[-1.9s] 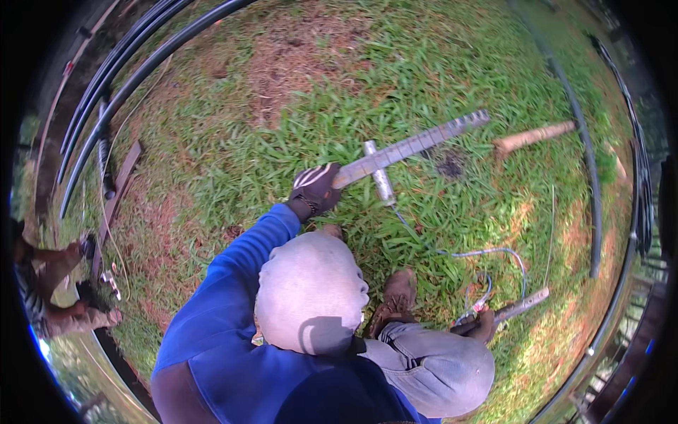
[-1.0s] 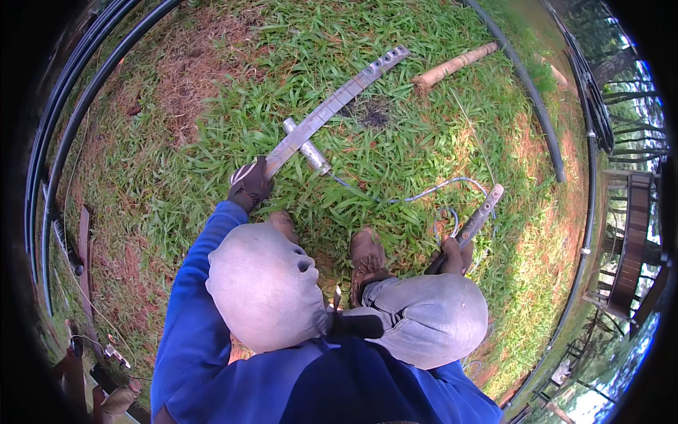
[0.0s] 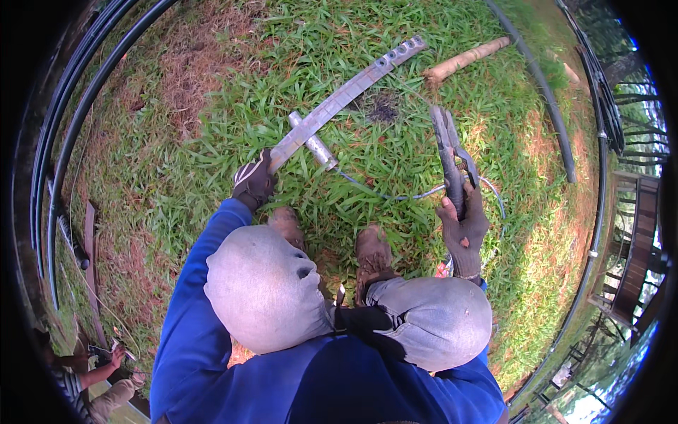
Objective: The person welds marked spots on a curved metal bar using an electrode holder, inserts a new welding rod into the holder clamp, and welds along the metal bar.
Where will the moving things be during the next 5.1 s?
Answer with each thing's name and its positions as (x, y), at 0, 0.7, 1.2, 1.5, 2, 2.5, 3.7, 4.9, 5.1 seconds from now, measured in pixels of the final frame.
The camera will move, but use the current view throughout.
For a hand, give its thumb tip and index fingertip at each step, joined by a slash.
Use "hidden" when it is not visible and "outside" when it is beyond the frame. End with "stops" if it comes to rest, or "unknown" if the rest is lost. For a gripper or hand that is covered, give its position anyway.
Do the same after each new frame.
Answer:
curved metal bar with holes: (341, 98) (342, 101) (355, 105) (354, 107) (345, 112) (339, 116) stops
black electrode holder: (453, 167) (462, 169) (470, 196) (469, 198) (466, 190) (465, 174) (467, 165) (461, 169) (462, 169)
left hand: (270, 178)/(264, 149) (270, 175)/(266, 153) (262, 160)/(261, 145) (262, 163)/(260, 145) (259, 177)/(250, 151) stops
right hand: (443, 199)/(463, 178) (448, 207)/(469, 185) (455, 235)/(477, 219) (453, 236)/(475, 215) (454, 230)/(473, 209) (462, 216)/(476, 193) (465, 212)/(484, 189) (463, 211)/(479, 191) (463, 210)/(478, 190)

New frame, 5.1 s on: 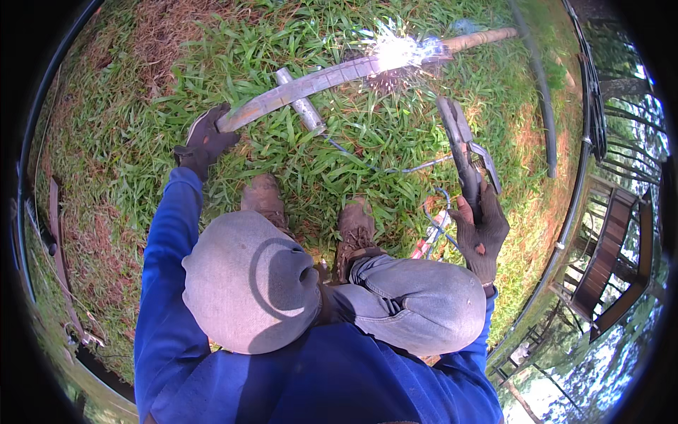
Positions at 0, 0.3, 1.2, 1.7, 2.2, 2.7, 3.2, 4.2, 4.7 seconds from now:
black electrode holder: (464, 155) (464, 153) (462, 149) (463, 148) (462, 146) (462, 146) (462, 143) (452, 142) (467, 145)
right hand: (461, 197)/(477, 177) (462, 196)/(477, 176) (460, 194)/(475, 174) (459, 192)/(476, 175) (457, 190)/(474, 171) (454, 191)/(475, 171) (453, 190)/(473, 167) (450, 187)/(469, 165) (458, 179)/(458, 170)

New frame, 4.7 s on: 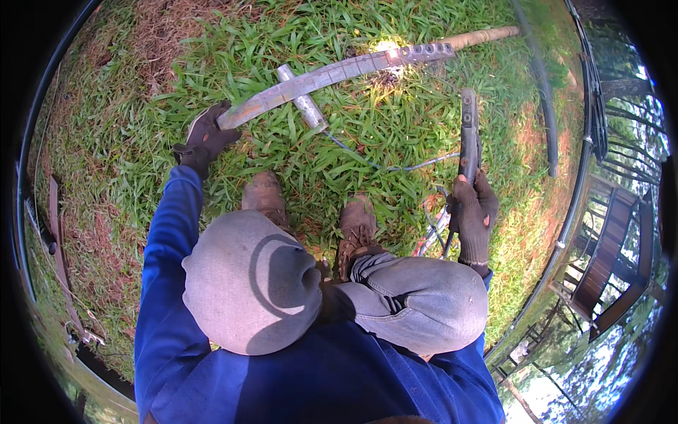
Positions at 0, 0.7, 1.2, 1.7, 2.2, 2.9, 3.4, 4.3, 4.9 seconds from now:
black electrode holder: (469, 143) (458, 136) (458, 133) (455, 132) (452, 131) (449, 133) (456, 129) (452, 127) (450, 125)
right hand: (461, 178)/(460, 169) (450, 179)/(472, 164) (448, 181)/(468, 164) (448, 177)/(468, 161) (446, 177)/(470, 157) (442, 173)/(464, 151) (445, 172)/(462, 158) (442, 171)/(458, 153) (441, 167)/(460, 150)

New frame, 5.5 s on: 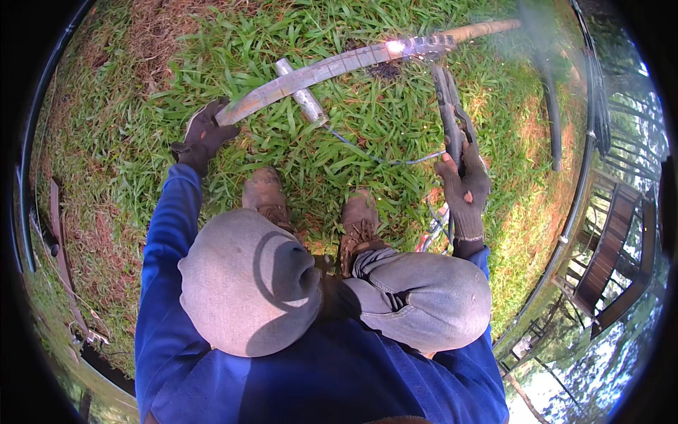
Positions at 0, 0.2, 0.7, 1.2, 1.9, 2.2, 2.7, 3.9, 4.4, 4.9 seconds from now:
black electrode holder: (450, 117) (447, 114) (446, 116) (445, 117) (443, 110) (441, 107) (443, 107) (438, 103) stops
right hand: (440, 159)/(457, 143) (438, 155)/(457, 141) (439, 157)/(458, 144) (438, 158)/(455, 142) (439, 148)/(454, 135) (438, 146)/(453, 132) (436, 149)/(454, 135) (437, 138)/(447, 129) stops

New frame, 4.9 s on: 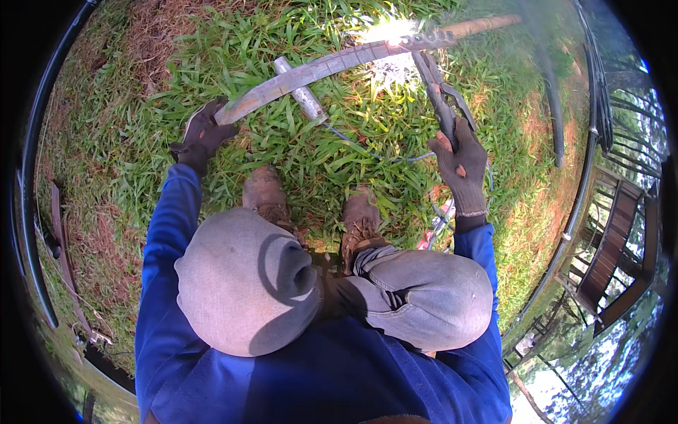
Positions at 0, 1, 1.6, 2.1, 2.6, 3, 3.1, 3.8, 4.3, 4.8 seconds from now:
right hand: (437, 134)/(450, 123) (434, 134)/(447, 128) (436, 132)/(448, 124) (428, 130)/(446, 125) (428, 134)/(446, 125) (426, 128)/(445, 125) (427, 128)/(446, 126) (427, 127)/(445, 123) (434, 127)/(442, 120) (427, 123)/(443, 123)

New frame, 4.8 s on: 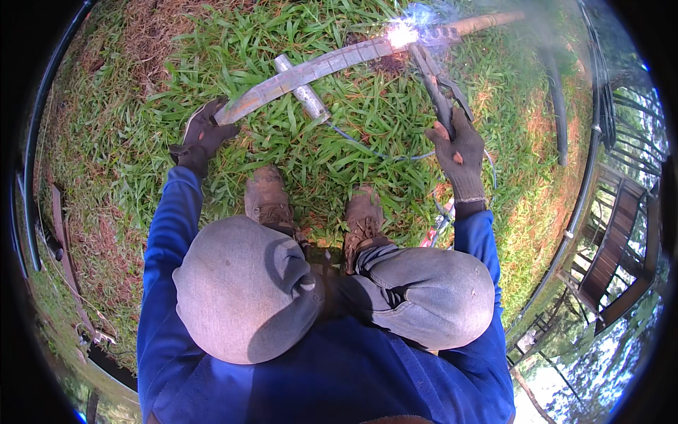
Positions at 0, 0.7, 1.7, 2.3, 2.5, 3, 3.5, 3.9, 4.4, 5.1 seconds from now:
black electrode holder: (435, 87) (433, 84) (430, 79) stops
right hand: (431, 122)/(448, 122) (431, 122)/(445, 117) (426, 116)/(442, 117) (423, 113)/(443, 115) (426, 114)/(445, 118) (422, 117)/(444, 113) (423, 113)/(440, 115) (424, 112)/(435, 107) (424, 112)/(434, 103) (419, 109)/(429, 84)

